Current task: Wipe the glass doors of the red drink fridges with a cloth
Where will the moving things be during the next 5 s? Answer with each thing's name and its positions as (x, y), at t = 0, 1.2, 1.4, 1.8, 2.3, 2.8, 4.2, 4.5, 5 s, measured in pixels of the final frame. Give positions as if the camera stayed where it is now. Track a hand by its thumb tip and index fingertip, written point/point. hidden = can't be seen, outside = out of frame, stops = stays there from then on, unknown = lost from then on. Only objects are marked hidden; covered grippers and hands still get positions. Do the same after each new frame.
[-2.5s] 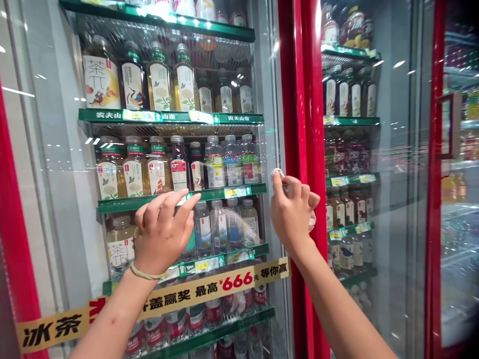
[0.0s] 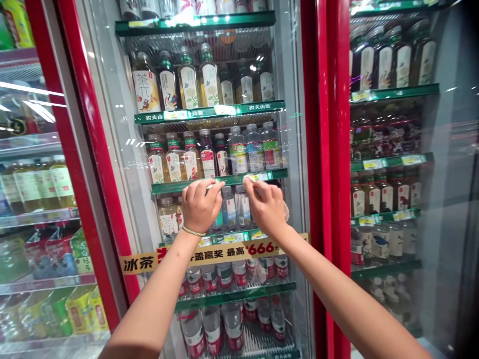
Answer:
small white cloth: (249, 182) (237, 178) (230, 174) (216, 184) (213, 196) (215, 173) (198, 182) stops
left hand: (216, 192)/(223, 183) (212, 187)/(215, 182) (201, 187)/(203, 184) (189, 195)/(193, 190) (180, 193)/(185, 184) (162, 208)/(168, 194) stops
right hand: (259, 194)/(248, 175) (247, 187)/(230, 178) (242, 187)/(225, 176) (230, 192)/(212, 180) (221, 202)/(200, 196) (222, 189)/(202, 175) (203, 196)/(186, 184) (203, 195)/(188, 182) (207, 189)/(190, 181)

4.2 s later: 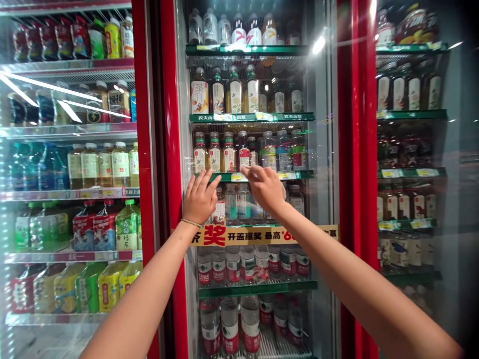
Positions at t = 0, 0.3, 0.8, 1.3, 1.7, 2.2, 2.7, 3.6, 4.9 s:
small white cloth: (246, 171) (245, 169) (246, 168) (237, 179) (234, 178) (231, 179) (230, 179) (219, 178) (200, 168)
left hand: (213, 191)/(221, 177) (213, 191)/(221, 177) (213, 191)/(221, 178) (213, 191)/(219, 178) (213, 191)/(220, 178) (213, 191)/(220, 178) (211, 191)/(217, 179) (198, 208)/(207, 195) (197, 209)/(205, 200)
right hand: (248, 183)/(236, 171) (247, 183)/(237, 170) (252, 178)/(238, 169) (245, 185)/(231, 178) (241, 186)/(230, 177) (239, 187)/(227, 178) (239, 185)/(226, 176) (225, 188)/(213, 180) (206, 177)/(192, 173)

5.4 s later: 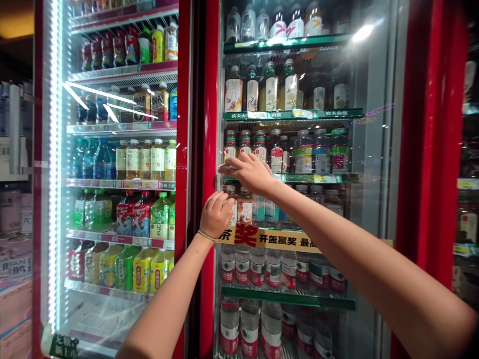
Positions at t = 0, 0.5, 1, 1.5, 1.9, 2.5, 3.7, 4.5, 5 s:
small white cloth: (225, 169) (230, 177) (250, 171) (269, 177) (283, 182) (301, 183) (350, 188) (393, 186) (397, 196)
left hand: (228, 206)/(235, 200) (228, 206)/(235, 199) (227, 206)/(238, 196) (240, 201)/(248, 190) (257, 198)/(265, 186) (283, 199)/(292, 184) (322, 203)/(331, 187) stops
right hand: (231, 175)/(218, 173) (237, 184)/(223, 181) (255, 180)/(239, 174) (278, 186)/(260, 180) (294, 189)/(279, 177) (313, 192)/(298, 178) (365, 199)/(351, 178) (399, 205)/(394, 177) (393, 218)/(390, 190)

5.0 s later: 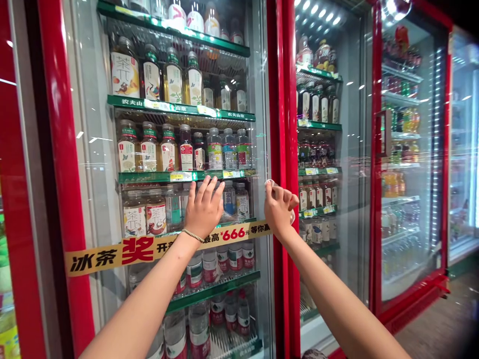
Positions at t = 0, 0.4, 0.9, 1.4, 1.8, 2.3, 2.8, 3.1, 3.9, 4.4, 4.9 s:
small white cloth: (269, 184) (254, 192) (253, 181) (234, 185) (216, 188) (210, 180) (202, 181) (205, 182) (186, 188) (170, 191) (151, 200)
left hand: (220, 201)/(225, 183) (220, 201)/(225, 184) (218, 204)/(225, 186) (195, 205)/(202, 187) (173, 205)/(178, 188) (167, 210)/(171, 191) (166, 210)/(171, 192) (166, 210)/(170, 193) (159, 208)/(162, 193) (138, 209)/(141, 193) (127, 215)/(131, 198)
right hand: (269, 202)/(265, 181) (259, 204)/(248, 186) (254, 197)/(246, 179) (235, 199)/(225, 183) (225, 200)/(214, 183) (213, 195)/(201, 179) (206, 196)/(192, 180) (211, 195)/(197, 180) (191, 200)/(175, 186) (179, 202)/(160, 192) (163, 207)/(143, 198)

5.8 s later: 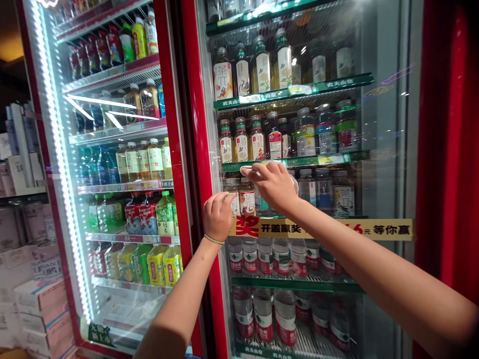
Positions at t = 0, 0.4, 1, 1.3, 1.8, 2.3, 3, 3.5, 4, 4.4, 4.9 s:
small white cloth: (247, 171) (232, 185) (220, 174) (221, 174) (222, 190) (227, 197) (256, 199) (272, 214) (314, 191) (314, 192) (317, 172)
left hand: (226, 204)/(234, 194) (227, 210)/(235, 203) (225, 217)/(232, 210) (224, 223)/(231, 216) (224, 232)/(231, 225) (224, 234)/(232, 224) (225, 234)/(232, 222) (245, 237)/(254, 223) (276, 231)/(283, 214) (276, 232)/(282, 214) (276, 234)/(281, 218)
right hand: (254, 182)/(240, 173) (243, 188)/(228, 182) (227, 183)/(213, 177) (229, 183)/(214, 176) (229, 200)/(216, 193) (234, 206)/(221, 198) (263, 210)/(246, 202) (280, 223)/(267, 212) (311, 211)/(311, 191) (321, 203)/(310, 187) (323, 190)/(313, 170)

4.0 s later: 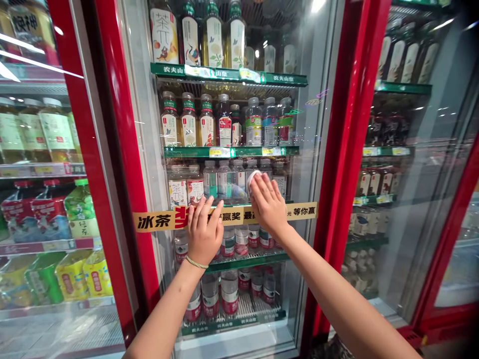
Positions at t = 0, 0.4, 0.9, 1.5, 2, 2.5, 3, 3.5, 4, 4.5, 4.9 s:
small white cloth: (253, 179) (253, 180) (256, 162) (254, 174) (254, 183) (273, 172) (293, 161) (287, 171) (310, 167) (323, 164) (323, 170)
left hand: (218, 219)/(224, 202) (219, 220)/(224, 203) (218, 223)/(222, 206) (218, 224)/(223, 209) (217, 224)/(223, 209) (236, 203)/(243, 190) (251, 189)/(258, 171) (253, 195)/(266, 177) stops
right hand: (250, 198)/(249, 180) (258, 191)/(248, 176) (260, 179)/(251, 159) (255, 187)/(244, 178) (267, 187)/(254, 175) unknown

